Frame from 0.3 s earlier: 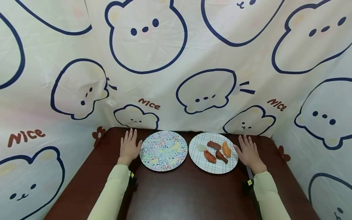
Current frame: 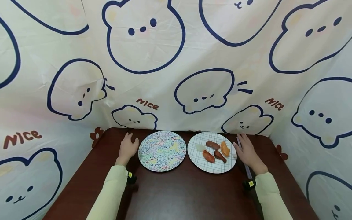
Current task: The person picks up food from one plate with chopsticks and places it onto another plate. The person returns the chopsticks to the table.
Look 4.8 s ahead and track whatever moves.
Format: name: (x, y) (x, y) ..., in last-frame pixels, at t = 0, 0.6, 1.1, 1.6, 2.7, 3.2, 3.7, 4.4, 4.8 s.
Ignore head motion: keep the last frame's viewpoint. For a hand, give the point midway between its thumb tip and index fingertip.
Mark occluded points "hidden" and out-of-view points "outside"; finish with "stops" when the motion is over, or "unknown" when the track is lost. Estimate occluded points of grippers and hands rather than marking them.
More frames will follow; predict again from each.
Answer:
pair of lavender chopsticks: (248, 172) (248, 172) (241, 151) (239, 147) (227, 139) (222, 133) (219, 135) (219, 145) (215, 147)
left hand: (131, 136) (131, 148) (133, 152) (134, 153) stops
right hand: (233, 138) (244, 154) (244, 156) (240, 155) (235, 151) (235, 148) (234, 140) (224, 150) (220, 153)

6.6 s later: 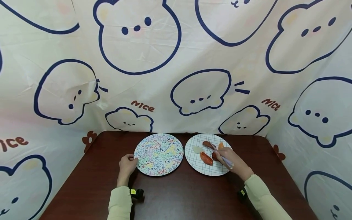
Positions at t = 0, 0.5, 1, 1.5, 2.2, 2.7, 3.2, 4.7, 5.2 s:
pair of lavender chopsticks: (221, 155) (220, 155) (222, 151) (223, 151) (222, 152) (222, 151) (219, 154) (206, 157) (201, 158)
brown rectangular meat piece: (208, 145) (208, 145) (209, 142) (208, 143) (208, 142) (207, 141) (204, 140) (190, 142) (185, 144)
right hand: (212, 157) (212, 157) (215, 153) (215, 153) (213, 151) (212, 150) (209, 150) (197, 156) (190, 155)

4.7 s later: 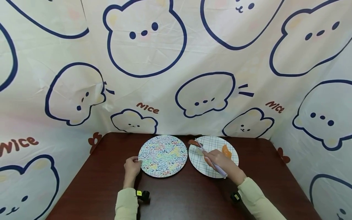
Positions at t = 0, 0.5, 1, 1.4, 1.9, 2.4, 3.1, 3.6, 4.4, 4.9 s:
pair of lavender chopsticks: (210, 159) (205, 160) (200, 164) (197, 166) (194, 164) (191, 163) (188, 160) (190, 159) (194, 161) (214, 162)
brown rectangular meat piece: (194, 144) (189, 145) (184, 149) (181, 152) (180, 151) (178, 151) stops
right hand: (201, 157) (194, 157) (190, 161) (187, 162) (184, 161) (181, 160) (179, 158) (182, 161) (188, 164) (203, 162)

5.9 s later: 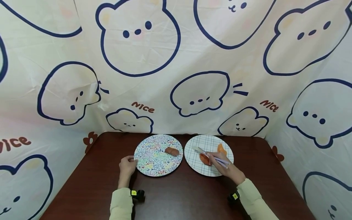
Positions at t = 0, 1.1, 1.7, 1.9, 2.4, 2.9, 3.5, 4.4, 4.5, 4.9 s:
pair of lavender chopsticks: (212, 157) (211, 156) (210, 158) (209, 159) (208, 161) (206, 160) (200, 163) (189, 170) (188, 169) (185, 169)
pale white dumpling-like food piece: (197, 150) (197, 149) (196, 147) (197, 147) (197, 146) (194, 145) (187, 146) (175, 156) (174, 156) (171, 157)
right hand: (204, 159) (203, 156) (200, 155) (200, 154) (199, 157) (196, 157) (190, 158) (179, 166) (178, 166) (175, 166)

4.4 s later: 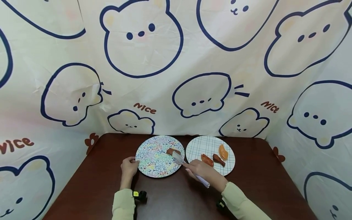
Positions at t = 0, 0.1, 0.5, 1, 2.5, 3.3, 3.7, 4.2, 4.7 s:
pair of lavender chopsticks: (191, 170) (191, 170) (187, 170) (186, 170) (188, 168) (207, 168) (218, 171) (223, 173) (225, 177)
right hand: (181, 167) (180, 167) (177, 167) (176, 167) (178, 169) (195, 165) (207, 171) (214, 172) (213, 172)

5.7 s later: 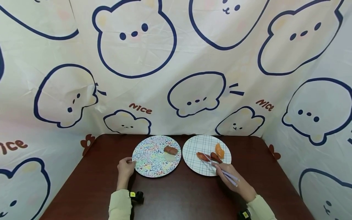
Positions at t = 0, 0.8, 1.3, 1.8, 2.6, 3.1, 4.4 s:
pair of lavender chopsticks: (221, 170) (218, 167) (220, 161) (219, 163) (218, 167) (216, 163) (214, 164)
right hand: (211, 169) (209, 165) (212, 163) (212, 164) (207, 163) (209, 164) (204, 162)

